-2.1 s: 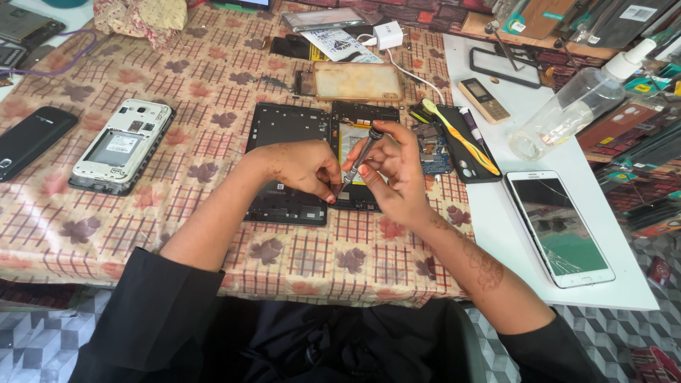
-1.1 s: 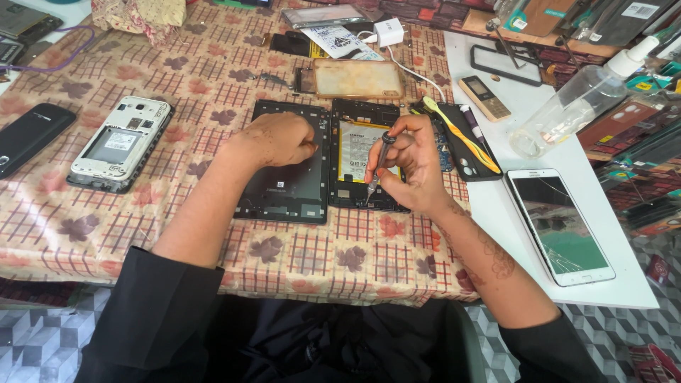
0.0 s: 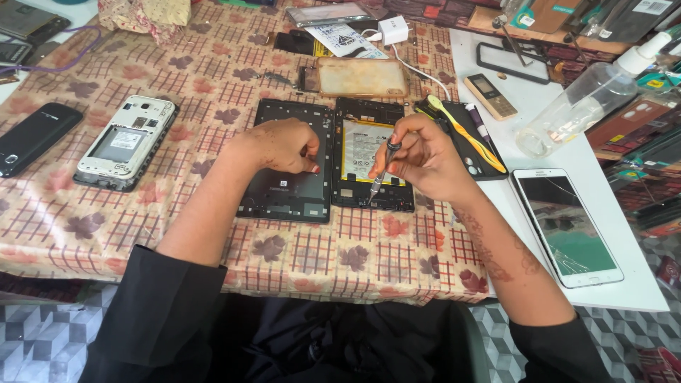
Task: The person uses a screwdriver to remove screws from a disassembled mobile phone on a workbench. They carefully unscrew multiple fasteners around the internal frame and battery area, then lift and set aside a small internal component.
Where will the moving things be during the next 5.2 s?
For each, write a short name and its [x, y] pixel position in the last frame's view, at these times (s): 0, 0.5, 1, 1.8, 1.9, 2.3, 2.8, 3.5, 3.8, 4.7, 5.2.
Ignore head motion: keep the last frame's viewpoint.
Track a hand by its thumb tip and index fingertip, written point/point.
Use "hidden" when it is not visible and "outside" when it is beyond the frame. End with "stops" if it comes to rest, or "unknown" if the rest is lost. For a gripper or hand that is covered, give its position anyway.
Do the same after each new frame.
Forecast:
small precision screwdriver: [382, 170] [379, 171] [380, 170] [358, 174] [362, 177] [376, 179] [379, 176] stops
left hand: [314, 173]/[304, 162] [313, 196]/[301, 170] [317, 179]/[305, 158] [344, 181]/[335, 165] [346, 186]/[339, 173] [357, 195]/[342, 180] [359, 196]/[345, 179] [361, 199]/[347, 181] [359, 202]/[347, 182] [358, 202]/[346, 182] [359, 203]/[362, 187]
right hand: [387, 167]/[396, 141] [385, 170]/[388, 142] [388, 162]/[388, 140] [361, 190]/[354, 154] [364, 187]/[360, 150] [367, 195]/[384, 155] [377, 185]/[398, 149] [379, 185]/[401, 150] [378, 186]/[396, 150] [383, 184]/[395, 146] [388, 181]/[403, 144]

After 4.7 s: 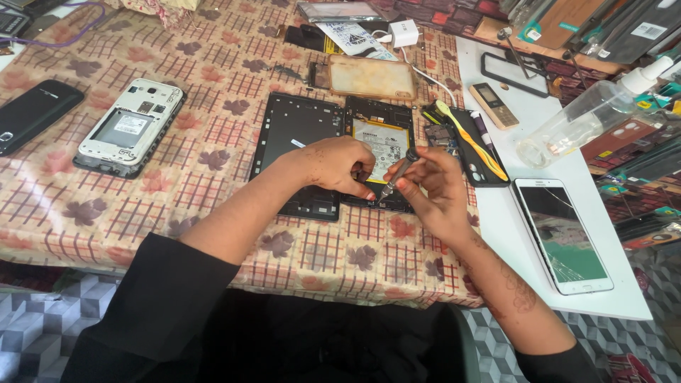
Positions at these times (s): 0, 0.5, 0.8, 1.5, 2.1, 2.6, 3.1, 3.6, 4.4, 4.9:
small precision screwdriver: [397, 177] [401, 177] [406, 176] [420, 167] [415, 168] [410, 169] stops
left hand: [369, 202]/[356, 181] [370, 202]/[373, 187] [370, 208]/[380, 197] [364, 196]/[367, 183] [372, 205]/[370, 201] [333, 147]/[342, 140] [321, 166]/[324, 161] [335, 164]/[336, 158] [365, 195]/[375, 188] [367, 197]/[375, 188]
right hand: [398, 185]/[415, 149] [404, 182]/[425, 147] [408, 180]/[431, 144] [418, 172]/[446, 136] [415, 173]/[439, 137] [410, 174]/[431, 137] [402, 178]/[421, 142] [399, 185]/[416, 150] [397, 179]/[425, 138] [397, 179]/[420, 141]

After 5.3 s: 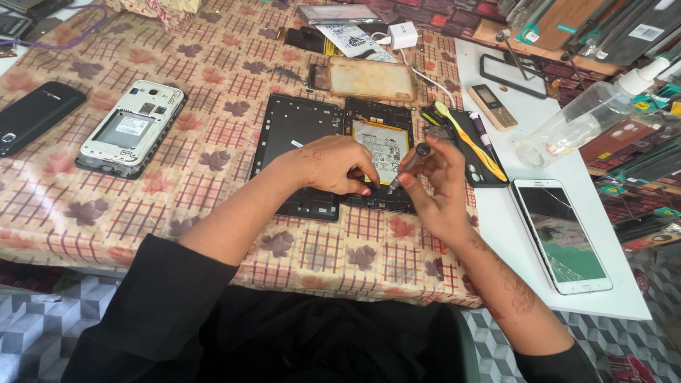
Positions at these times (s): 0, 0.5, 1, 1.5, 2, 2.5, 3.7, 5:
small precision screwdriver: [406, 170] [406, 168] [407, 169] [404, 168] [410, 170] [422, 172] [413, 179] [412, 178]
left hand: [365, 198]/[375, 189] [364, 198]/[374, 189] [366, 198]/[375, 188] [370, 202]/[381, 194] [382, 204]/[382, 194] [379, 199]/[380, 191] [370, 213]/[385, 188] [386, 197]/[387, 186]
right hand: [401, 176]/[426, 139] [404, 175]/[427, 140] [400, 179]/[422, 141] [400, 177]/[419, 140] [412, 175]/[433, 140] [425, 175]/[448, 140] [416, 181]/[432, 148] [416, 181]/[433, 146]

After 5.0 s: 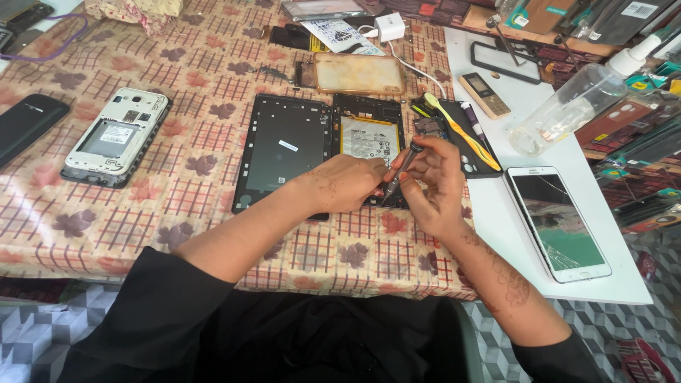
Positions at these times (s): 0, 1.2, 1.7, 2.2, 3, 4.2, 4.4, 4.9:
left hand: [377, 192]/[378, 181] [318, 171]/[312, 156] [328, 179]/[321, 156] [343, 207]/[360, 159] [340, 209]/[349, 176] [333, 212]/[342, 186] [333, 213]/[343, 187] [328, 210]/[341, 182]
right hand: [405, 175]/[419, 139] [394, 177]/[409, 144] [399, 178]/[414, 144] [400, 172]/[416, 135] [399, 176]/[412, 141] [389, 187]/[397, 146] [394, 184]/[403, 142] [394, 189]/[400, 150]

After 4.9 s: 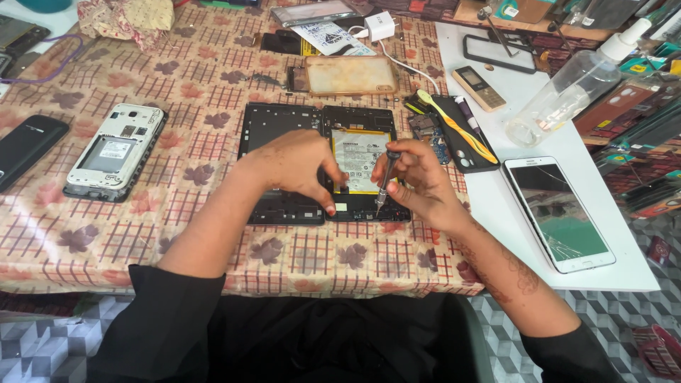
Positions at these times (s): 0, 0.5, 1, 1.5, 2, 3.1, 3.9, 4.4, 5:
left hand: [324, 212]/[335, 185] [314, 190]/[316, 142] [314, 183]/[323, 137] [315, 182]/[321, 138] [314, 183]/[322, 133] [362, 226]/[373, 204] [366, 228]/[374, 209] [367, 229]/[373, 208] [369, 227]/[374, 216]
right hand: [386, 188]/[389, 149] [384, 187]/[394, 144] [387, 183]/[390, 145] [385, 184]/[389, 147] [384, 188]/[390, 150] [392, 188]/[401, 155] [396, 185]/[409, 158] [396, 185]/[408, 158] [400, 181]/[418, 152]

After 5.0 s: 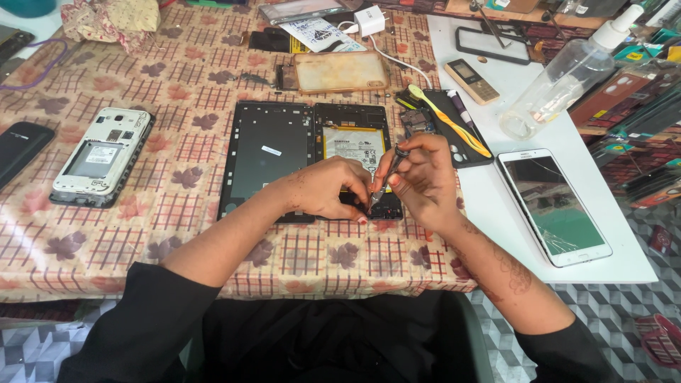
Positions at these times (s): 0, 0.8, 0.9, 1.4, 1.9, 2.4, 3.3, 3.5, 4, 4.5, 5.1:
small precision screwdriver: [386, 179] [416, 156] [417, 157] [412, 155] [412, 155] [412, 156] [405, 159] [403, 157] [404, 157] stops
left hand: [360, 224]/[364, 213] [363, 214]/[362, 210] [362, 213]/[364, 210] [370, 214]/[368, 209] [329, 168]/[340, 158] [301, 142]/[297, 134] [297, 162]/[293, 158] [297, 166]/[292, 159] [283, 181]/[283, 163] [318, 160]/[316, 144] [365, 224]/[384, 198]
right hand: [388, 177]/[404, 147] [417, 150]/[435, 124] [418, 151]/[435, 122] [411, 153]/[426, 124] [409, 156]/[424, 126] [409, 156]/[424, 127] [409, 151]/[414, 126] [402, 151]/[408, 127] [409, 148]/[412, 125] [412, 153]/[418, 128] [407, 149]/[424, 128]

